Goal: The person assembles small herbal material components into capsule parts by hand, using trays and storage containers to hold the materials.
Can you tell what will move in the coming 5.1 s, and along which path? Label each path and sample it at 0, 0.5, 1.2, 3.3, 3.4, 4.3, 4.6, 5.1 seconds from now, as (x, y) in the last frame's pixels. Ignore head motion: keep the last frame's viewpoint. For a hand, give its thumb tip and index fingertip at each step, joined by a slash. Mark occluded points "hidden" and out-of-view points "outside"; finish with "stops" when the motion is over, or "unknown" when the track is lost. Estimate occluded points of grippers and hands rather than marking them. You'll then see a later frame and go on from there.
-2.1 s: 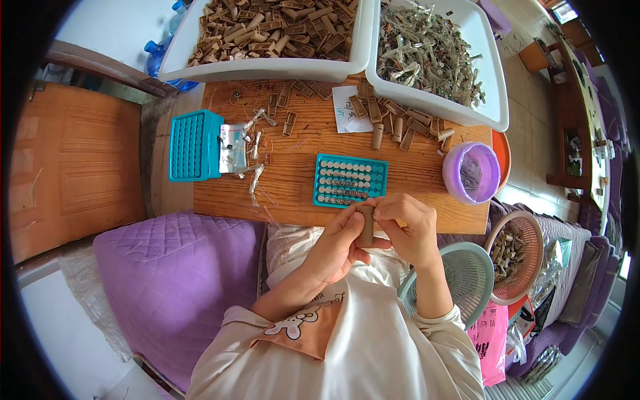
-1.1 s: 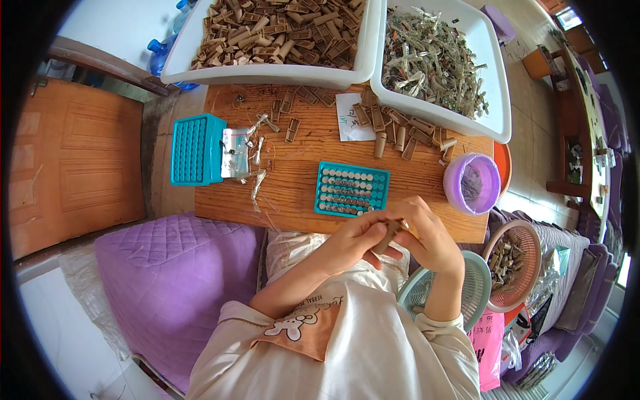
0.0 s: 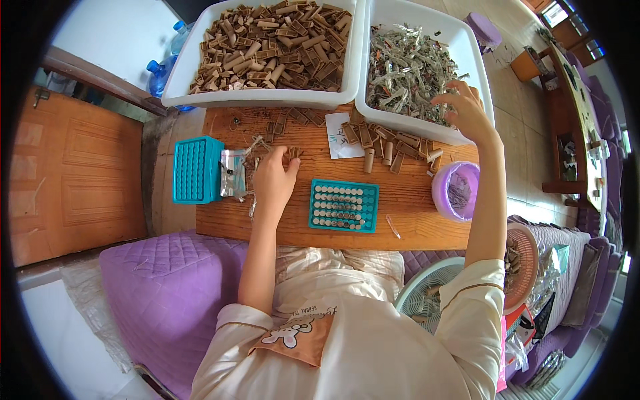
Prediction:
brown capsule half shell with compartments: (291, 155) (286, 179) (287, 189) (294, 197) (300, 196) (294, 201) (292, 204) (285, 205)
silver wire bundle with green circuit board: hidden hidden hidden hidden hidden (460, 60) (468, 78) (470, 80)
left hand: (294, 160)/(284, 152) (290, 184)/(280, 176) (292, 195)/(283, 188) (300, 203)/(293, 194) (300, 204)/(294, 194) (298, 207)/(290, 196) (297, 210)/(290, 199) (291, 207)/(288, 198)
right hand: (449, 114)/(437, 103) (455, 75)/(449, 71) unknown

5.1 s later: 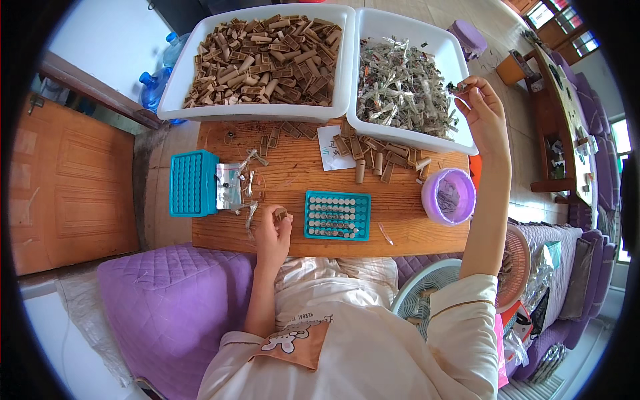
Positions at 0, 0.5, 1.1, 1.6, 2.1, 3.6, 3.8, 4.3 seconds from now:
brown capsule half shell with compartments: (281, 216) (288, 244) (326, 243) (324, 247) (323, 245) (334, 260) (344, 258) (341, 249)
silver wire bundle with green circuit board: (456, 91) (414, 176) (378, 229) (372, 226) (380, 233) (396, 241) (396, 234) (397, 242)
silver wire bundle with green circuit board: hidden (401, 178) (363, 235) (355, 236) (361, 241) (371, 252) (378, 252) (376, 242)
left hand: (287, 218)/(283, 209) (322, 244)/(305, 216) (358, 241)/(354, 227) (355, 244)/(340, 227) (360, 249)/(345, 234) (371, 261)/(360, 246) (375, 260)/(367, 246) (374, 250)/(363, 237)
right hand: (472, 87)/(465, 83) (436, 160)/(424, 155) (388, 222)/(383, 213) (385, 219)/(375, 207) (392, 255)/(376, 226) (403, 249)/(396, 235) (397, 240)/(396, 226) (398, 253)/(394, 233)

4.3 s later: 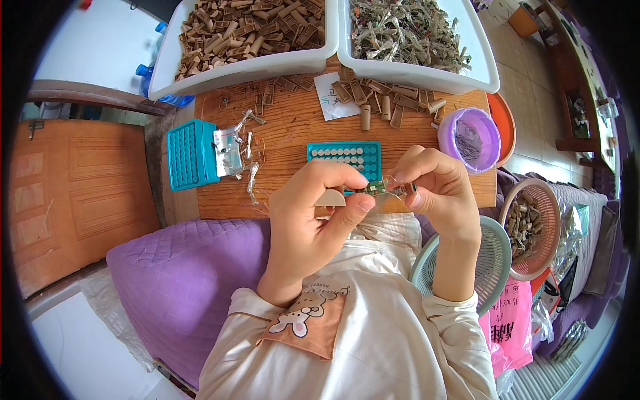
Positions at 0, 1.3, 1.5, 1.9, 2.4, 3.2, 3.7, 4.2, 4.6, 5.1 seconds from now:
brown capsule half shell with compartments: (330, 199) (319, 210) (317, 207) (313, 188) (291, 161) (291, 156) (352, 169) (390, 178) (386, 191) (378, 213)
silver wire bundle with green circuit board: (404, 189) (472, 129) (485, 134) (448, 157) (418, 156) (403, 156) (399, 148) (510, 157) (469, 186) (416, 213)
silver wire bundle with green circuit board: (374, 188) (359, 213) (357, 210) (354, 191) (318, 179) (316, 175) (322, 187) (414, 189) (410, 143) (410, 143)
left hand: (373, 198)/(357, 183) (356, 216)/(347, 204) (355, 214)/(343, 201) (346, 187)/(343, 177) (303, 152)/(310, 143) (302, 150)/(309, 139) (310, 154)/(322, 149) (411, 174)/(405, 173) (419, 170)/(413, 157) (403, 224)/(406, 210)
right hand: (406, 202)/(400, 178) (483, 132)/(482, 129) (497, 139)/(495, 135) (450, 158)/(451, 152) (416, 159)/(419, 155) (407, 158)/(409, 155) (398, 150)/(400, 148) (511, 165)/(519, 158) (462, 193)/(472, 192) (417, 220)/(424, 217)

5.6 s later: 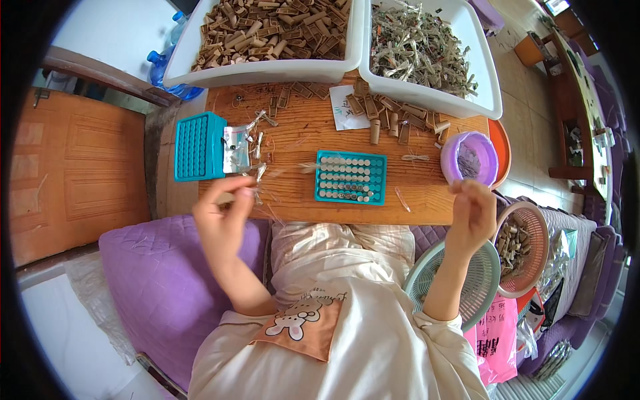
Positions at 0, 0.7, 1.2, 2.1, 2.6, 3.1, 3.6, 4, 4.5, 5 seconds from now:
brown capsule half shell with compartments: (226, 198) (295, 198) (342, 198) (340, 213) (327, 214) (355, 221) (343, 210) (343, 202) (352, 211) (324, 203)
silver wire bundle with green circuit board: (275, 177) (263, 165) (256, 158) stops
silver wire bundle with green circuit board: (415, 158) (428, 130) (373, 204) (356, 214) (355, 218) (356, 225) (339, 206) (340, 198) (354, 210) (321, 199)
left hand: (249, 189)/(249, 180) (289, 158)/(276, 135) (366, 200)/(368, 192) (357, 222)/(351, 193) (344, 226)/(351, 190) (355, 237)/(355, 202) (340, 217)/(340, 187) (332, 203)/(334, 175) (354, 221)/(350, 193) (316, 201)/(320, 183)
right hand: (447, 196)/(452, 191) (423, 130)/(425, 127) (381, 208)/(386, 202) (363, 224)/(365, 211) (361, 228)/(368, 215) (362, 234)/(369, 226) (362, 227)/(362, 209) (356, 226)/(356, 194) (354, 217)/(355, 187) (383, 184)/(388, 164)

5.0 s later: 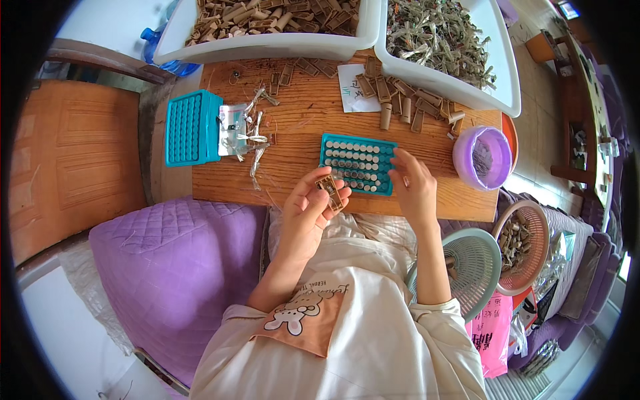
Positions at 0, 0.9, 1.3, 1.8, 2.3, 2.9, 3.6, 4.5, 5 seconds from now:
brown capsule half shell with compartments: (330, 193) (346, 205) (357, 207) (344, 207) (356, 216) (360, 245) (341, 222) (369, 239) (350, 224)
silver wire bundle with green circuit board: (328, 189) (346, 199) (357, 202) (343, 199) (356, 211) (350, 212) (343, 213) (348, 214) (352, 215)
left hand: (322, 190)/(327, 170) (345, 203)/(349, 182) (361, 211)/(362, 187) (343, 202)/(351, 190) (355, 217)/(361, 199) (359, 250)/(367, 234) (344, 220)/(353, 208) (370, 248)/(378, 232) (354, 223)/(365, 212)
right hand: (393, 173)/(400, 152) (394, 177)/(395, 168) (371, 205)/(379, 202) (379, 193)/(384, 183) (372, 210)/(377, 204) (369, 246)/(375, 223) (380, 195)/(385, 186) (381, 247)/(386, 223) (429, 137)/(427, 128)

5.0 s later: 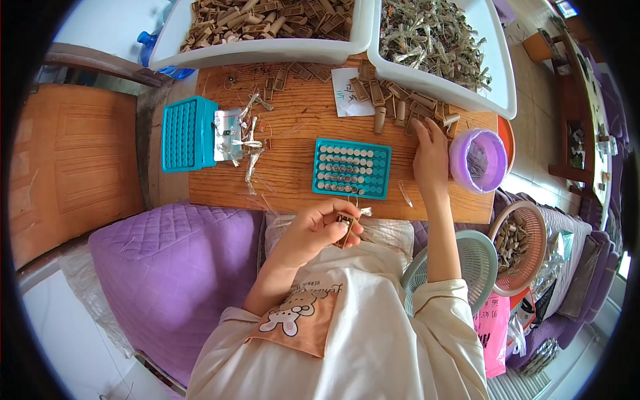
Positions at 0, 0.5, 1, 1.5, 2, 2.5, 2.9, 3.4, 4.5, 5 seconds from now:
brown capsule half shell with compartments: (343, 229) (349, 201) (344, 216) (368, 227) (339, 188) (360, 195) (374, 202) (367, 214) (367, 217) (372, 220)
brown capsule half shell cover: (413, 122) (412, 163) (364, 218) (368, 220) (347, 189) (367, 191) (382, 205) (373, 216) (371, 220) (376, 223)
silver wire bundle with green circuit board: (344, 220) (346, 192) (339, 182) (360, 188) (361, 170) (373, 183) (382, 224) hidden hidden hidden
small clear plastic tab: hidden hidden hidden hidden hidden hidden (475, 167) (377, 197) hidden hidden
left hand: (346, 228)/(357, 217) (344, 203)/(350, 177) (352, 229)/(347, 189) (378, 243)/(378, 207) (340, 196)/(356, 178) (363, 202)/(372, 192) (360, 190)/(381, 184) (352, 198)/(376, 192) (364, 205)/(379, 199) (369, 204)/(384, 198)
right hand: (423, 140)/(420, 130) (408, 177)/(412, 158) (364, 228)/(371, 203) (355, 237)/(359, 215) (466, 171)/(466, 162) (472, 150)/(473, 145) (479, 165)/(477, 160) (385, 194)/(387, 189) (383, 209)/(385, 204) (385, 206)/(390, 204)

